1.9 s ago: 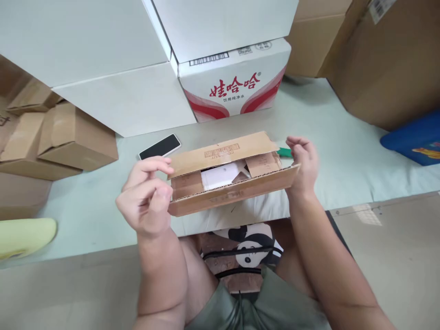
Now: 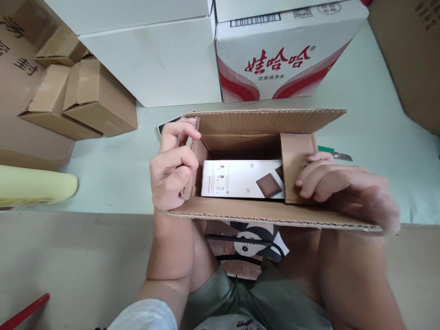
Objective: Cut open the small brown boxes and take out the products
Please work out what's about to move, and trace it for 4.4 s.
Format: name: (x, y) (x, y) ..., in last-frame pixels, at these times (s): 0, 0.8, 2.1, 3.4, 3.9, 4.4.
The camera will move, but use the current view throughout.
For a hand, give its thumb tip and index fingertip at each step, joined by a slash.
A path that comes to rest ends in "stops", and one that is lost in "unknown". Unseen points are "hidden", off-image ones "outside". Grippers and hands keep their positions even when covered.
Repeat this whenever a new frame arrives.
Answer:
brown cardboard box with green print: (254, 170) (248, 171) (286, 173) (259, 176) stops
white Super Meal box: (243, 180) (243, 180) (243, 180) hidden (12, 94) outside
left hand: (191, 167)/(185, 183) (191, 173)/(170, 178) (193, 207)/(172, 209) unknown

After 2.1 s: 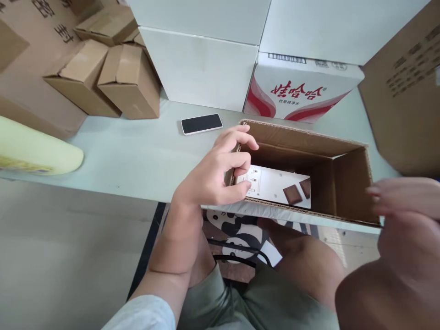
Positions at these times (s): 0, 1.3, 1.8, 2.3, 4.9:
brown cardboard box with green print: (306, 174) (280, 175) stops
white Super Meal box: (275, 187) (353, 124) (201, 67) outside hidden
left hand: (244, 184)/(231, 181) (250, 223)/(249, 122) (156, 131)/(175, 90) outside/(288, 2) (235, 139)/(231, 152)

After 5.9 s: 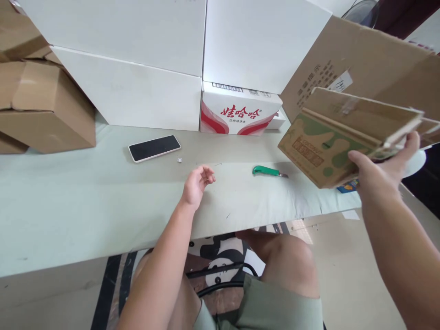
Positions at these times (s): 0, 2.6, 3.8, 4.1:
brown cardboard box with green print: (347, 138) (286, 117) stops
small plain brown cardboard box: (47, 105) (47, 105) (57, 112) (55, 138)
left hand: (203, 167)/(211, 174) (191, 174)/(199, 187) (46, 198)/(75, 221) (4, 216)/(39, 230)

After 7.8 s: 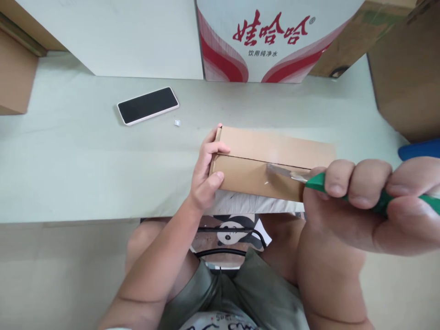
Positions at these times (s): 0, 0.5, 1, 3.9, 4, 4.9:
green utility knife: (357, 189) (354, 192) (366, 204) (332, 163) stops
small plain brown cardboard box: (272, 163) (275, 164) (277, 163) (286, 168) (284, 168) (276, 170)
left hand: (227, 177)/(226, 155) (227, 179)/(224, 155) (226, 178)/(225, 153) (219, 180)/(226, 163) (218, 177)/(224, 164) (199, 190)/(215, 164)
right hand: (409, 204)/(394, 202) (381, 191)/(369, 207) (367, 180)/(369, 218) unknown

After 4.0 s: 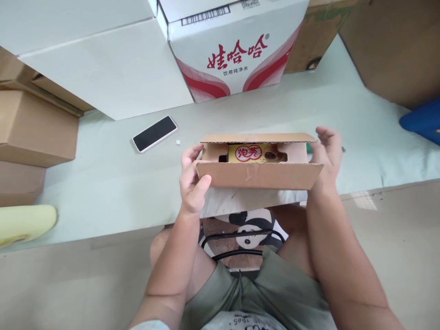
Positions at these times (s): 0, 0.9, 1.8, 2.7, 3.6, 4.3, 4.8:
small plain brown cardboard box: (258, 162) (250, 166) (246, 164) (243, 181) (237, 199) (219, 169) (219, 169)
yellow puff snack box: (253, 153) (253, 153) (253, 153) (253, 153) (242, 168) (213, 198) (201, 200)
left hand: (208, 180)/(213, 168) (192, 192)/(208, 170) (175, 186)/(186, 176) (177, 206)/(186, 201) (181, 210)/(185, 191) (160, 235)/(147, 197) (145, 244)/(125, 201)

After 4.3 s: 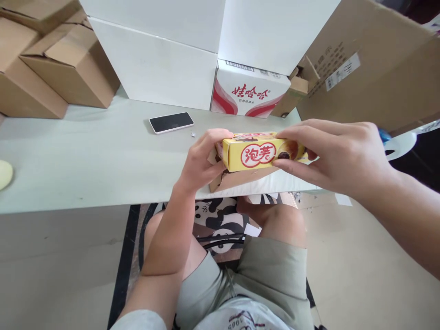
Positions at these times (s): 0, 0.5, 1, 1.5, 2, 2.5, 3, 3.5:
small plain brown cardboard box: (247, 179) (247, 179) (247, 179) (247, 179) (247, 179) (247, 179) (268, 137) (255, 140)
yellow puff snack box: (261, 151) (260, 148) (255, 142) (250, 81) (237, 96) (303, 146) (285, 131) (282, 117)
left hand: (237, 161)/(233, 140) (234, 161)/(227, 136) (223, 163)/(221, 137) (234, 77)/(228, 63) (229, 90)/(226, 81) (229, 148)/(230, 149) (228, 143)/(240, 145) (229, 142)/(241, 144)
right hand: (274, 156)/(278, 144) (277, 153)/(277, 137) (293, 116)/(269, 133) (278, 88)/(274, 85) (259, 100)/(257, 100) (310, 149)/(308, 149) (283, 135)/(285, 138) (277, 118)/(277, 123)

